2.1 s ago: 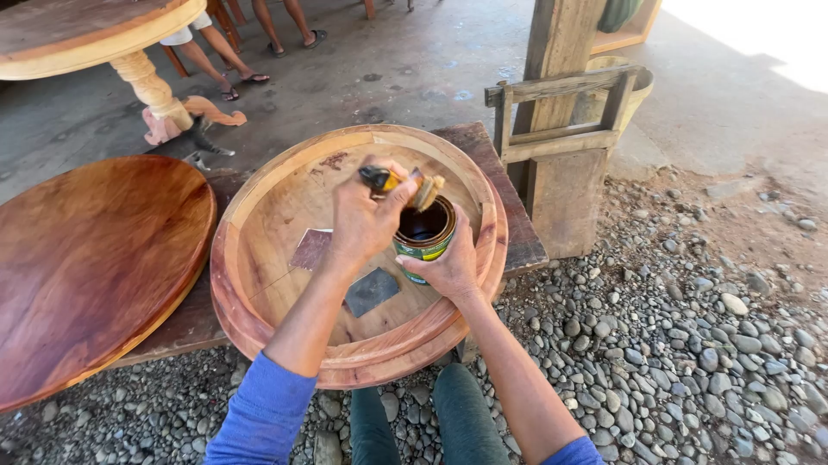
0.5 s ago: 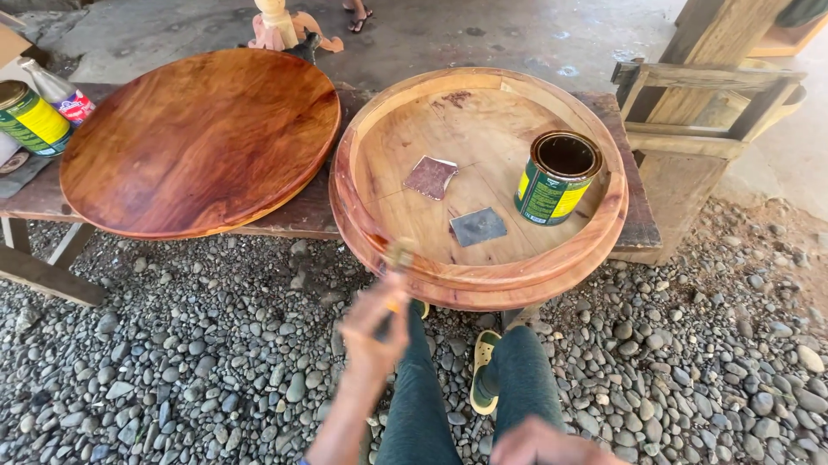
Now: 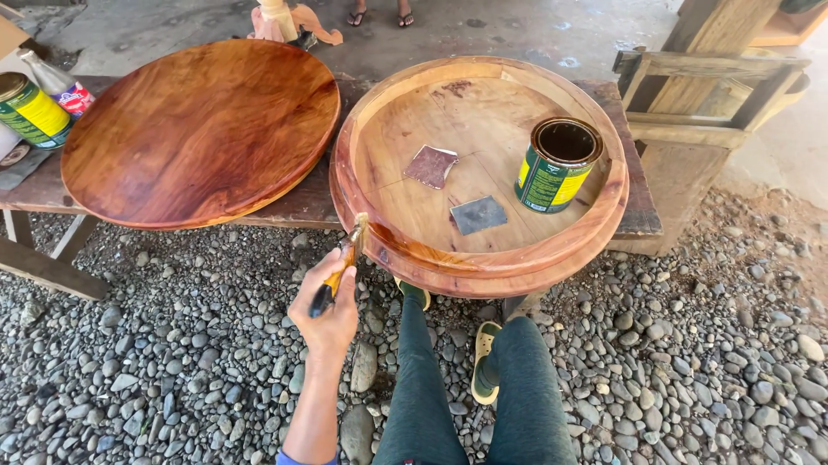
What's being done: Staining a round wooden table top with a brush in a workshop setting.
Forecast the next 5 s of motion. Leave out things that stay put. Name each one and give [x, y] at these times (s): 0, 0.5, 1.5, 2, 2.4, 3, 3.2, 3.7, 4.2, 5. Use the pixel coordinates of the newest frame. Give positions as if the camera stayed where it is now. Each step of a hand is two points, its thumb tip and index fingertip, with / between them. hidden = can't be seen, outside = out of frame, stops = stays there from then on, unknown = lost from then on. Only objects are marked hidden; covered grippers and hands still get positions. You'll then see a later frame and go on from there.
paintbrush with yellow and black handle: [342, 267] [491, 324] [284, 304] [323, 233] [325, 307] [290, 312] [331, 273] [322, 140] [332, 216] [312, 142]
round rimmed wooden table top: [479, 174] [479, 174] [479, 174] [479, 174] [479, 174] [502, 200] [505, 190] [505, 193] [497, 183] [491, 180]
left hand: [362, 274]/[357, 264] [501, 338]/[497, 324] [282, 314]/[275, 306] [334, 239]/[331, 225] [332, 323]/[322, 306] [275, 315]/[276, 307] [327, 278]/[321, 267] [327, 145]/[323, 134] [340, 223]/[340, 213] [322, 151]/[316, 139]

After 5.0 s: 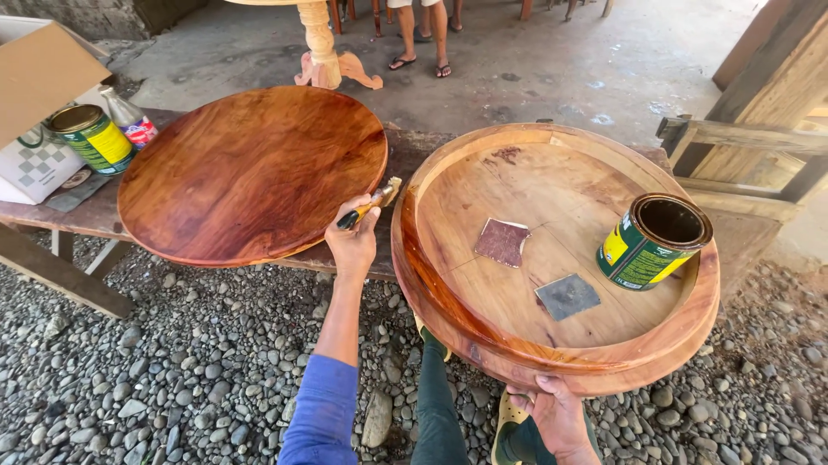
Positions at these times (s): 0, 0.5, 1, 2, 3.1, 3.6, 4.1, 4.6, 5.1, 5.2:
paintbrush with yellow and black handle: [370, 205] [460, 375] [629, 433] [377, 275] [532, 423] [606, 420] [408, 365] [583, 447] [387, 277] [379, 258]
left hand: [379, 215]/[374, 203] [464, 384]/[464, 369] [622, 464]/[639, 443] [381, 278]/[389, 271] [541, 428]/[540, 419] [615, 432]/[617, 415] [420, 367]/[418, 357] [580, 456]/[585, 445] [391, 280]/[394, 277] [383, 265]/[386, 260]
right hand: [544, 378]/[527, 362] [539, 411]/[514, 390] outside/[505, 456] outside/[501, 464] outside outside outside outside/[504, 457] outside outside

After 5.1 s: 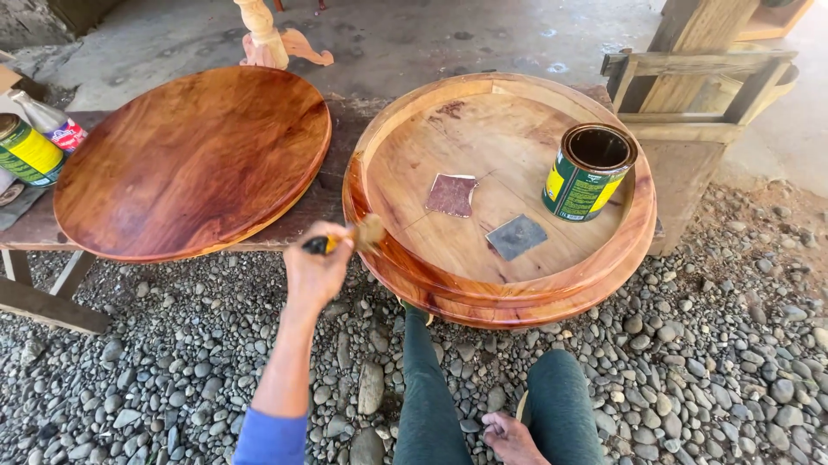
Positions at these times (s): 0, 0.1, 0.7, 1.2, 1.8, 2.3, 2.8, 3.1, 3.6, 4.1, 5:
paintbrush with yellow and black handle: [343, 239] [332, 222] [540, 369] [346, 214] [346, 162] [466, 338] [512, 315] [367, 280] [413, 304] [352, 241] [555, 328]
left hand: [348, 242]/[350, 239] [338, 229]/[340, 222] [543, 376]/[539, 357] [348, 211]/[347, 208] [351, 172]/[351, 160] [476, 352]/[478, 335] [522, 325]/[519, 310] [376, 280]/[373, 272] [417, 322]/[423, 311] [353, 242]/[357, 240] [571, 344]/[566, 336]

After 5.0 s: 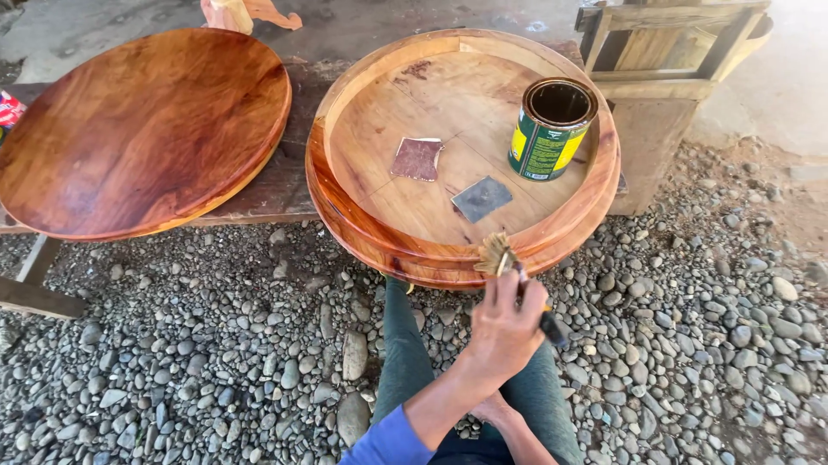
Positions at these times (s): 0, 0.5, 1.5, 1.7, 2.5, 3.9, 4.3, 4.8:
paintbrush with yellow and black handle: [520, 287] [550, 279] [354, 348] [374, 341] [365, 319] [611, 102] stops
round rimmed wooden table top: [463, 158] [463, 158] [457, 151] [463, 150] [465, 143] [480, 162] [492, 146] [487, 158]
left hand: [536, 302]/[530, 294] [559, 284]/[558, 264] [361, 354]/[360, 334] [388, 331]/[384, 321] [371, 331]/[365, 323] [561, 136]/[538, 91] [609, 244]/[595, 206] [594, 258]/[575, 226]
right hand: [448, 395]/[452, 377] [462, 393]/[458, 384] [599, 200]/[577, 209] [600, 198]/[581, 207] [615, 233]/[596, 238] [613, 224]/[588, 223] [614, 219]/[586, 220] [611, 233]/[582, 230]

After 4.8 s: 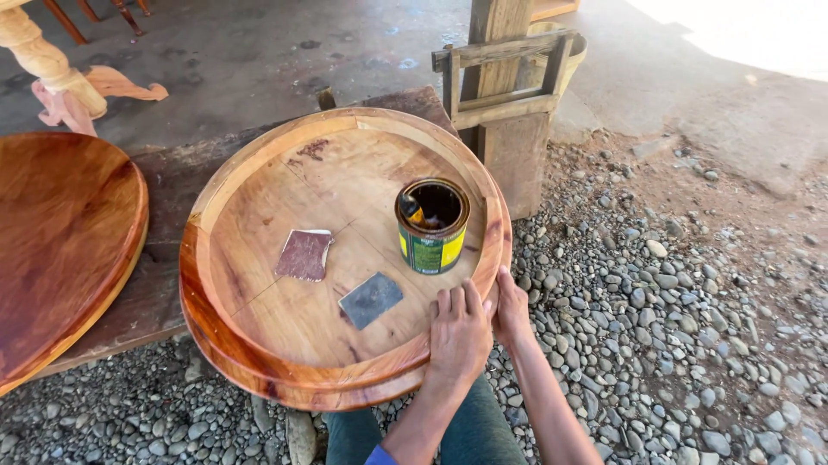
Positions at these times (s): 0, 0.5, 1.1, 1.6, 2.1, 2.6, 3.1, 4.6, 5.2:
round rimmed wooden table top: [345, 258] [345, 283] [320, 277] [322, 269] [321, 266] [376, 278] [389, 249] [382, 244] [370, 228]
left hand: [491, 307]/[466, 280] [470, 363]/[443, 331] [420, 367]/[393, 348] [383, 337]/[373, 348] [377, 335]/[368, 351] [363, 381]/[352, 398] [322, 360]/[304, 384] [291, 332]/[275, 347] [328, 323]/[326, 332]
right hand: [505, 269]/[481, 270] [508, 303]/[486, 301] [484, 323]/[460, 315] [496, 266]/[496, 282] [459, 240]/[462, 246] [480, 300]/[481, 306] [466, 304]/[470, 311] [430, 300]/[435, 303] [433, 284]/[438, 281]

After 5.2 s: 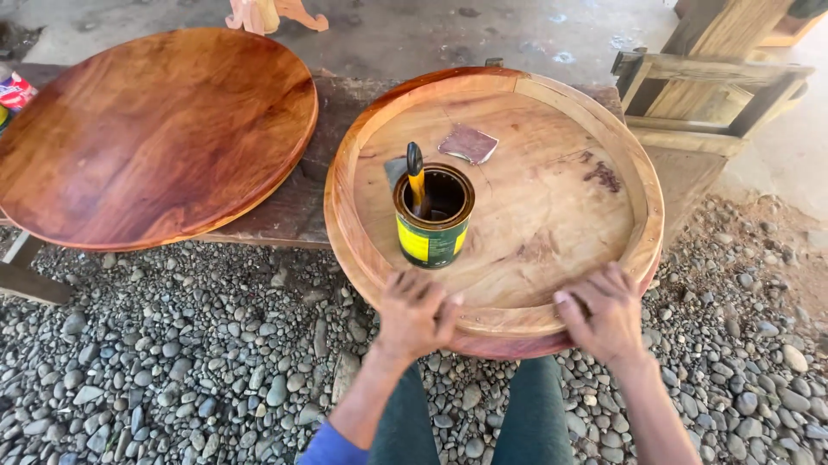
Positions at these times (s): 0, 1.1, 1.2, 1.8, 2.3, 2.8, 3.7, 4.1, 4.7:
paintbrush with yellow and black handle: [417, 185] [389, 165] [401, 158] [422, 142] [429, 132] [421, 128] [403, 114] [360, 136] [244, 181]
open green and yellow stain can: [432, 216] [432, 216] [432, 216] [426, 188] [438, 191] [434, 191] [426, 191] [425, 191] [420, 183]
left hand: [447, 289]/[441, 297] [410, 150]/[380, 139] [420, 156]/[392, 149] [427, 122]/[399, 138] [423, 105]/[401, 121] [410, 87]/[395, 109] [391, 70]/[380, 98] [351, 101]/[333, 120] [229, 177]/[229, 174]
right hand: [562, 292]/[565, 292] [469, 276]/[501, 241] [423, 267]/[477, 203] [389, 233]/[444, 173] [391, 234]/[444, 175] [391, 234]/[445, 176] [394, 234]/[445, 179] [392, 231]/[446, 176] [407, 219]/[470, 168]

